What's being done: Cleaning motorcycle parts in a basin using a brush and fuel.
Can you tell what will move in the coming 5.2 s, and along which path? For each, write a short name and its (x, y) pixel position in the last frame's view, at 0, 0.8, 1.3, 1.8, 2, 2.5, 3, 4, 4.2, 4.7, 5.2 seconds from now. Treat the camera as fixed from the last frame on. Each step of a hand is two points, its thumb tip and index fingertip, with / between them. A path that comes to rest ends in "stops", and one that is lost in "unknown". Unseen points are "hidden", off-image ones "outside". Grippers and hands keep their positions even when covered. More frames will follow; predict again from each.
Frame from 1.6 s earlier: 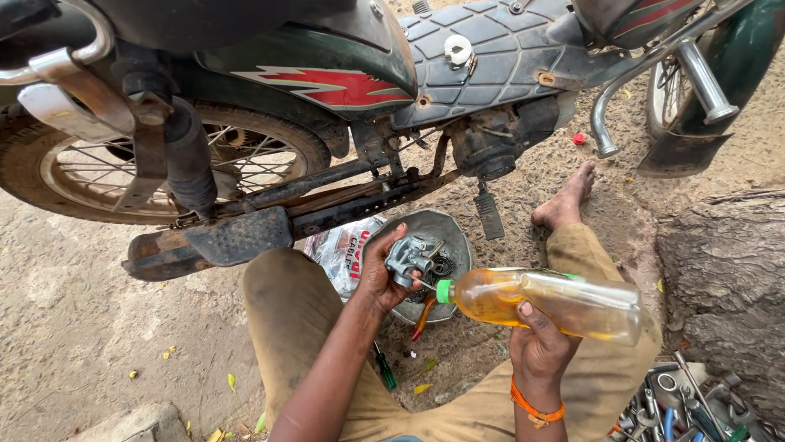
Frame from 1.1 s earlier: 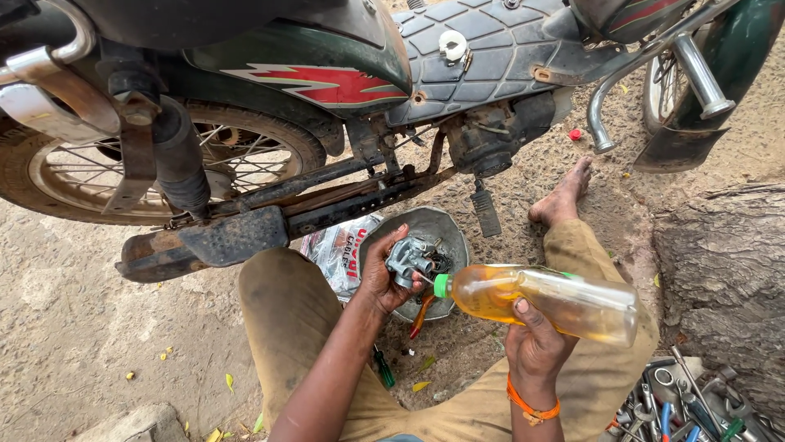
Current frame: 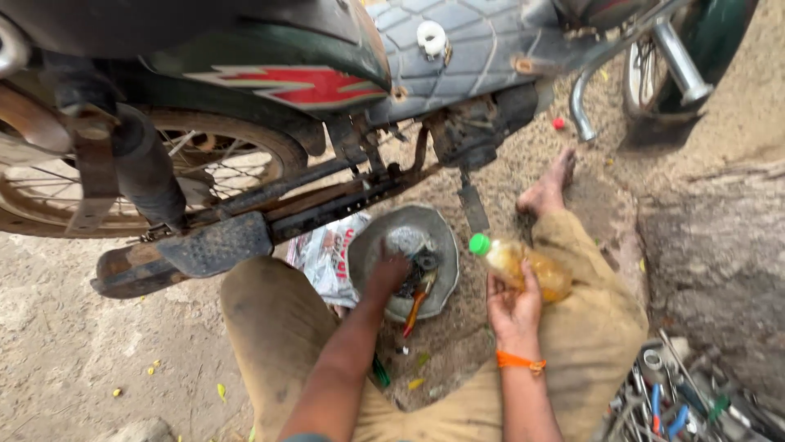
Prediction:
grey metal carburetor body: hidden (450, 126) (482, 3) (478, 13) (477, 10) hidden hidden hidden hidden hidden hidden
plastic fuel bottle with green cap: (524, 268) (513, 280) (517, 279) (514, 276) stops
paintbrush with orange and red handle: (416, 307) (416, 307) (416, 307) (416, 307) (416, 307) (416, 307) (414, 288) (456, 263) (436, 276) (442, 271) (456, 263)
small round metal carburetor float bowl: (426, 262) (426, 262) (426, 262) (426, 262) (426, 262) (426, 262) (426, 262) (405, 258) (403, 258) (400, 258) (398, 268)
left hand: (408, 279)/(405, 263) (461, 151)/(439, 96) (466, 17)/(468, 2) (472, 44)/(460, 8) (484, 44)/(467, 15) (430, 259)/(435, 246) (419, 267)/(419, 264) (400, 235)/(404, 241) (394, 240)/(405, 244) (395, 242)/(405, 246) (398, 234)/(403, 246)
right hand: (528, 268)/(523, 259) (521, 287)/(511, 277) (518, 297)/(507, 289) (527, 301)/(511, 290) (518, 300)/(501, 287) (434, 284)/(431, 283) (421, 291)/(418, 276) (442, 263)/(445, 254) (427, 273)/(428, 269) (429, 269)/(430, 260) (441, 266)/(439, 255)

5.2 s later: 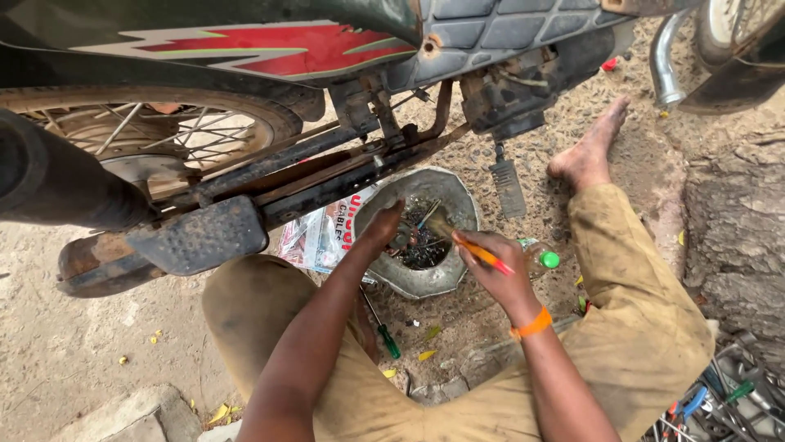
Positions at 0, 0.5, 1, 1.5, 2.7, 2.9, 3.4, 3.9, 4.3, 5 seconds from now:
paintbrush with orange and red handle: (472, 248) (461, 243) (455, 249) (456, 240) (467, 247) (476, 239) (451, 243) (458, 254) (474, 243) (458, 246)
small round metal carburetor float bowl: (400, 236) (401, 232) hidden hidden hidden hidden (399, 214) (402, 219) (405, 223) (409, 218)
left hand: (401, 198)/(406, 210) (391, 184)/(396, 189) (392, 187)/(409, 223) (401, 188)/(406, 205) (399, 189)/(404, 207) (403, 192)/(406, 195) (398, 195)/(403, 201) (408, 201)/(407, 210) (404, 199)/(405, 206) (398, 188)/(402, 211)

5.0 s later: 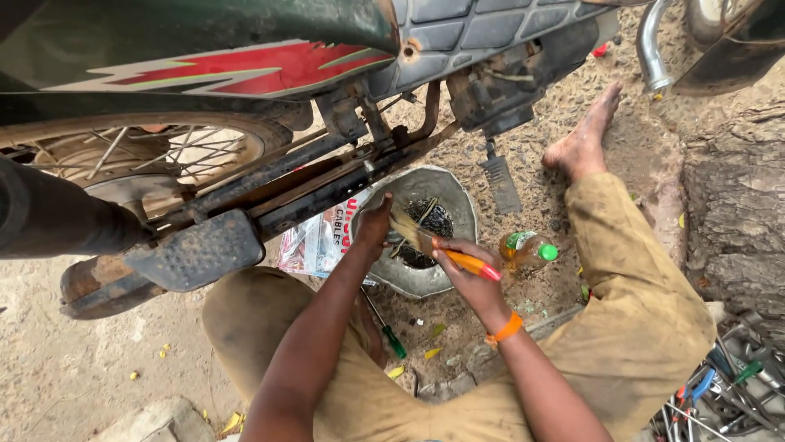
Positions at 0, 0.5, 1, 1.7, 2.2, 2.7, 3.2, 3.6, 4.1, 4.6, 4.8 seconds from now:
paintbrush with orange and red handle: (449, 252) (406, 286) (404, 298) stops
white and blue toothbrush: (421, 221) (421, 221) (411, 238) (398, 261) (401, 273) (407, 261) (384, 263) (359, 274) (380, 270) (372, 285) (372, 256)
left hand: (388, 195)/(394, 218) (411, 201)/(402, 207) (403, 200)/(414, 208) (410, 197)/(414, 200) (421, 207)/(426, 211) (404, 207)/(405, 211) (399, 193)/(397, 199) (391, 185)/(408, 199) (404, 193)/(421, 215) (399, 193)/(414, 207) (400, 193)/(410, 200)
right hand: (439, 252)/(440, 241) (415, 295)/(400, 277) (432, 245)/(429, 240) (444, 276)/(441, 259) (431, 274)/(432, 254) (439, 276)/(435, 259) (428, 277)/(428, 255) (424, 285)/(421, 264) (432, 279)/(426, 268) (424, 280)/(418, 260) (426, 270)/(425, 247)

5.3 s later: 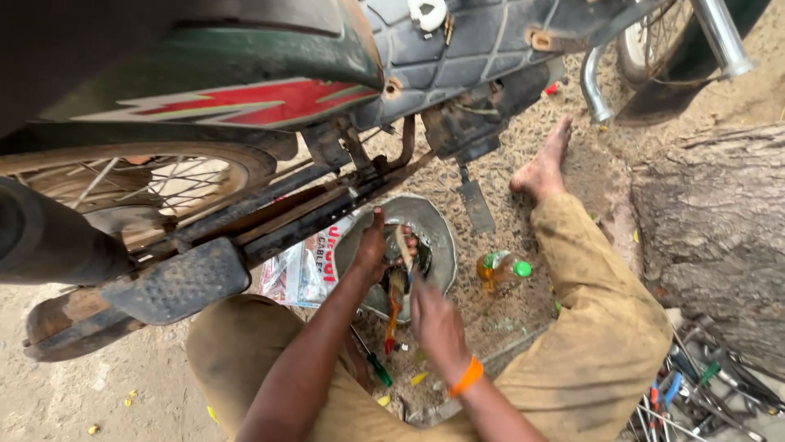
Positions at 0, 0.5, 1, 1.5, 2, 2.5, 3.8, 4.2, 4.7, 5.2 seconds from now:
white and blue toothbrush: (408, 263) (412, 277) (422, 271) (414, 277) (406, 280) (425, 262) (408, 297) (421, 265) (414, 280) (424, 266)
small round metal carburetor float bowl: (391, 246) (390, 245) (395, 251) (401, 234) (398, 235) (405, 245) stops
left hand: (375, 208)/(405, 227) (367, 202)/(404, 232) (383, 204)/(410, 232) (405, 210)/(414, 214) (393, 209)/(405, 216) (408, 215)/(417, 223) (401, 218)/(411, 223) (393, 220)/(411, 226) (387, 215)/(413, 232) (376, 211)/(408, 228)
right hand: (413, 292)/(413, 273) (417, 298)/(417, 279) (430, 300)/(429, 278) (417, 306)/(418, 285) (413, 306)/(414, 286) (426, 292)/(430, 269) (418, 311)/(419, 288) (424, 301)/(425, 282) (422, 308)/(422, 286) (427, 295)/(431, 273)

